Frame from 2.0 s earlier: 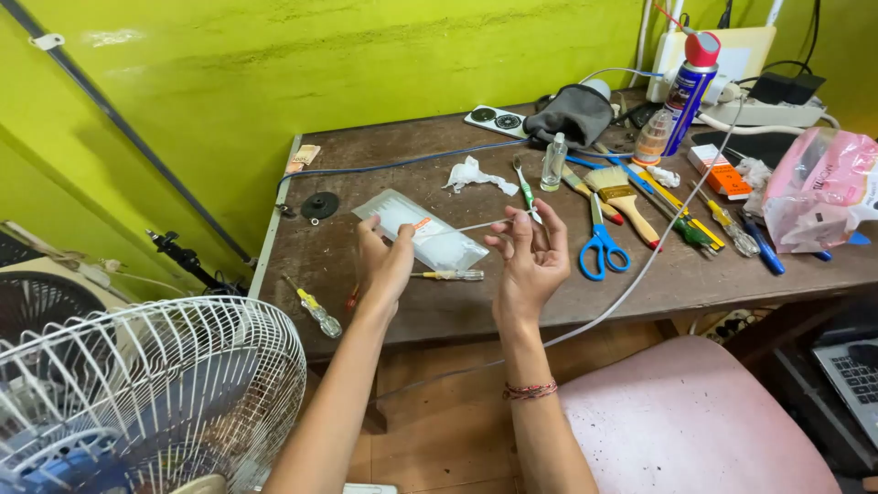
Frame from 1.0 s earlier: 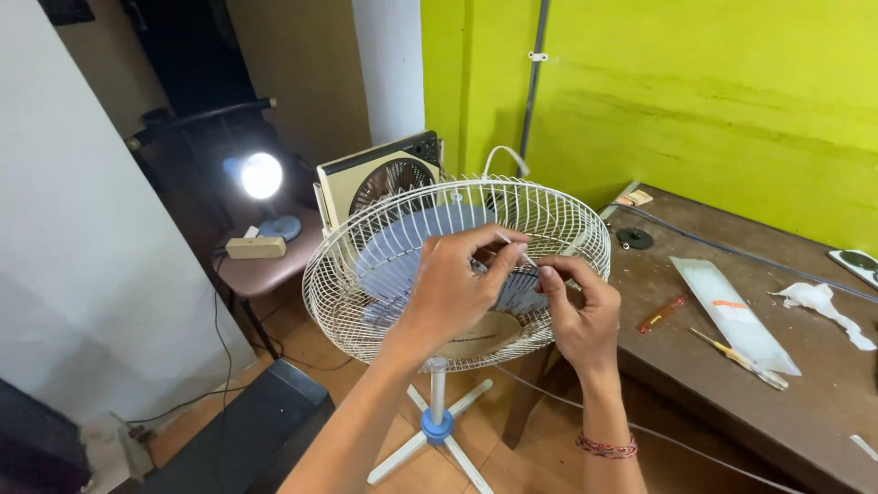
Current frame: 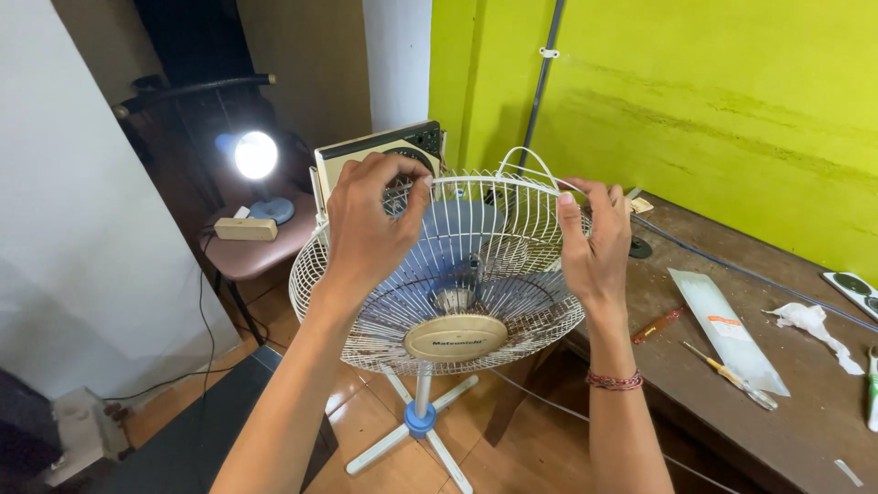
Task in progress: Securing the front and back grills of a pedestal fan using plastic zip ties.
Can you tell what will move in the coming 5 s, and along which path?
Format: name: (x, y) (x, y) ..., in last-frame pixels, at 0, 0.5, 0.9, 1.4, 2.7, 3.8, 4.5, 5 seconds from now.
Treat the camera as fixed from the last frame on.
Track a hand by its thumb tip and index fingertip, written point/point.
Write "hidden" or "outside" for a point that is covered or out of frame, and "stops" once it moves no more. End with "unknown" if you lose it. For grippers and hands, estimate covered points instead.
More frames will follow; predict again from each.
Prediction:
white pedestal fan with blue blades: (446, 274) (427, 271) (423, 274) (442, 274) (421, 271) (399, 261) (429, 258) (469, 238)
white plastic zip tie: (546, 176) (535, 165) (529, 170) (529, 170) (517, 166) (490, 124) (468, 160) (442, 335)
left hand: (422, 179)/(428, 177) (419, 171)/(422, 171) (334, 210)/(337, 210) (342, 211)/(343, 227) (336, 202)/(332, 216) (310, 195)/(315, 224) (343, 203)/(344, 215) (397, 237)/(400, 251)
right hand: (569, 194)/(562, 185) (556, 183)/(559, 190) (549, 186)/(551, 193) (556, 185)/(556, 193) (543, 177)/(544, 191) (492, 112)/(500, 136) (498, 191)/(492, 202) (413, 354)/(439, 362)

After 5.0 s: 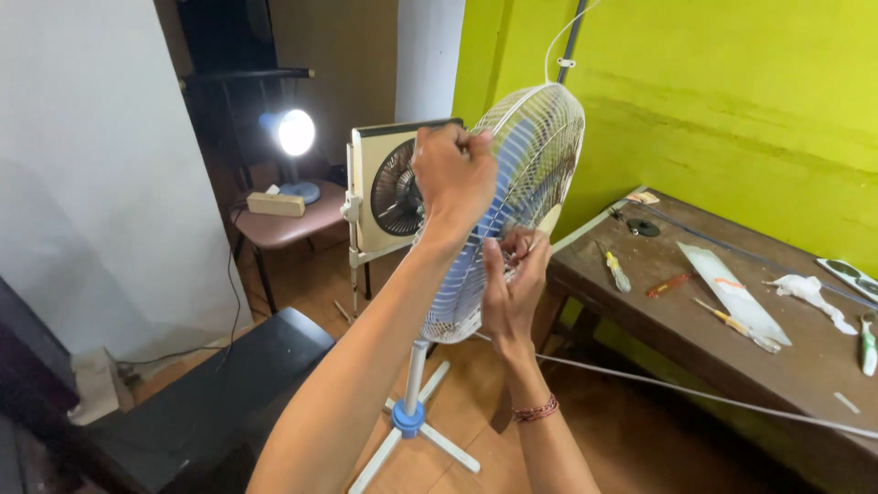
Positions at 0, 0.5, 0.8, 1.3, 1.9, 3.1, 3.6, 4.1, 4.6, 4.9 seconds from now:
white pedestal fan with blue blades: (505, 206) (517, 249) (517, 249) (506, 246) (498, 247) (502, 248) (493, 241) (486, 238) (492, 247) (491, 253)
white plastic zip tie: (514, 226) (519, 266) (539, 259) (539, 262) (487, 240) (479, 256) (465, 260) (438, 272) (450, 273) (460, 266)
left hand: (485, 139)/(483, 157) (470, 205)/(472, 189) (464, 214)/(471, 188) (423, 247)/(435, 230) (435, 243)/(436, 241) (426, 247)/(423, 251) (410, 234)/(411, 240) (380, 223)/(385, 230) (385, 237)/(389, 241) (396, 224)/(397, 232)
right hand: (491, 239)/(508, 255) (469, 299)/(505, 294) (472, 292)/(509, 286) (474, 287)/(513, 295) (510, 272)/(483, 281) (498, 282)/(481, 293) (490, 288)/(470, 301) (466, 294)/(448, 308) (473, 296)/(454, 310) (482, 292)/(462, 307)

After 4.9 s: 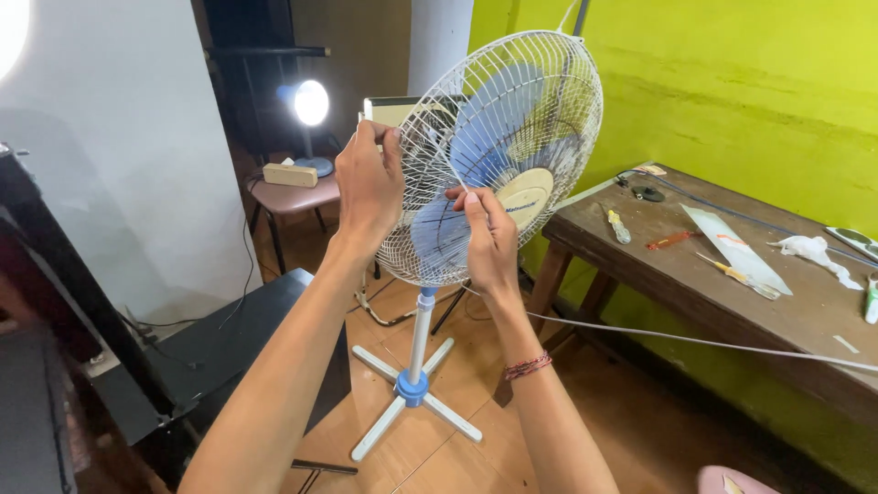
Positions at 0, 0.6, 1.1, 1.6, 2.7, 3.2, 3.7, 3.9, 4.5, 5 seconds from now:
white pedestal fan with blue blades: (483, 159) (484, 163) (468, 148) (490, 155) (493, 157) (496, 160) (499, 157) stops
white plastic zip tie: (451, 167) (452, 179) (453, 157) (483, 160) (471, 171) (466, 178) (492, 168) (489, 153) (427, 113) (435, 107)
left hand: (391, 130)/(392, 142) (396, 143)/(391, 151) (386, 143)/(389, 149) (408, 152)/(417, 142) (414, 168)/(419, 152) (423, 172)/(420, 152) (419, 173)/(418, 159) (422, 169)/(425, 162) (417, 166)/(412, 159) (418, 160)/(416, 162)
right hand: (472, 194)/(453, 211) (476, 204)/(458, 222) (472, 179)/(460, 202) (501, 183)/(487, 205) (493, 197)/(481, 218) (485, 202)/(472, 222) (492, 190)/(477, 217) (458, 191)/(477, 202) (448, 161)/(460, 184) (461, 162)/(469, 184)

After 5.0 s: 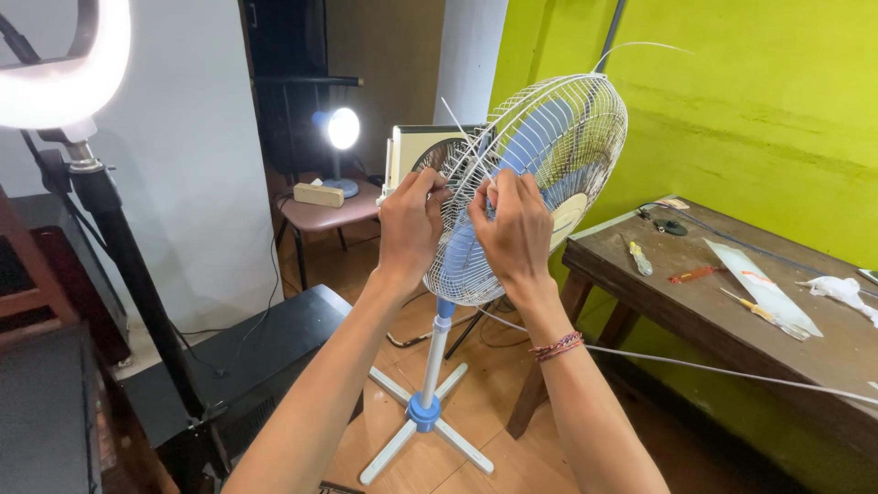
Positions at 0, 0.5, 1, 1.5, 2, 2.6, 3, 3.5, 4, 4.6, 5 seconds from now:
white pedestal fan with blue blades: (524, 181) (517, 179) (504, 189) (511, 189) (517, 192) (515, 193) stops
white plastic zip tie: (466, 139) (429, 140) (401, 139) (429, 137) (434, 147) (436, 155) (492, 173) (455, 176) (458, 210) (455, 218) (441, 199)
left hand: (447, 187)/(445, 189) (418, 184)/(419, 185) (399, 185)/(400, 185) (423, 186)/(429, 172) (434, 186)/(436, 181) (436, 193)/(437, 188) (431, 191)/(432, 188) (427, 188)/(428, 186) (423, 185)/(427, 181) (426, 186)/(428, 183) (425, 189)/(419, 178)
right hand: (488, 190)/(496, 212) (456, 184)/(461, 203) (433, 181)/(438, 204) (451, 181)/(461, 206) (458, 186)/(466, 212) (460, 193)/(469, 221) (468, 197)/(491, 225) (486, 205)/(463, 218) (483, 247)/(472, 237) (482, 254)/(473, 255) (466, 228)/(457, 227)

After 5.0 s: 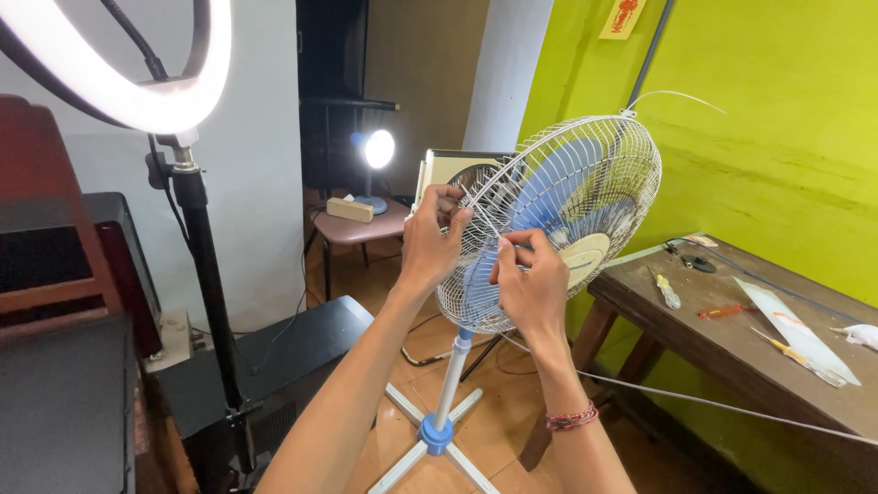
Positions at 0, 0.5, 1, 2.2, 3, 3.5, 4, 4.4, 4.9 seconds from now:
white plastic zip tie: (484, 218) (497, 238) (477, 208) (481, 215) (486, 201) (490, 201) (494, 200) stops
left hand: (467, 209)/(461, 198) (467, 208)/(460, 199) (467, 209)/(463, 190) (469, 207)/(471, 198) (473, 208)/(479, 199) stops
right hand: (506, 246)/(497, 246) (523, 271)/(513, 267) (503, 232)/(495, 232) (489, 226)/(488, 219) (492, 204)/(502, 198) (501, 209)/(504, 203) (505, 212)/(508, 205) (510, 206)/(512, 199) (511, 206)/(512, 199)

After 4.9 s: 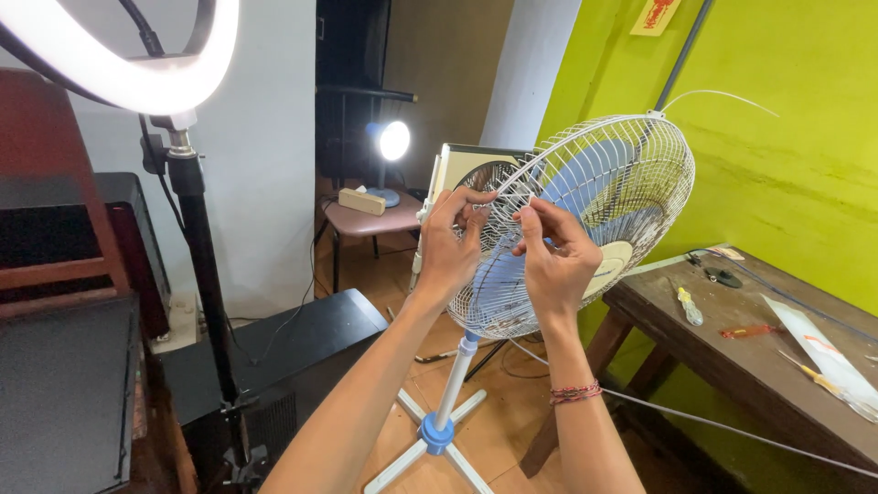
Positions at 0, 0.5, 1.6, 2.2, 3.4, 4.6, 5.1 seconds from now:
white plastic zip tie: (513, 198) (513, 197) (515, 196) (506, 197) (514, 195) (538, 186) (537, 192)
right hand: (528, 207)/(528, 200) (524, 207)/(528, 199) (527, 206)/(534, 190) (514, 199)/(515, 192) (536, 185)/(528, 197) (570, 165)/(563, 172) (569, 165)/(561, 172)

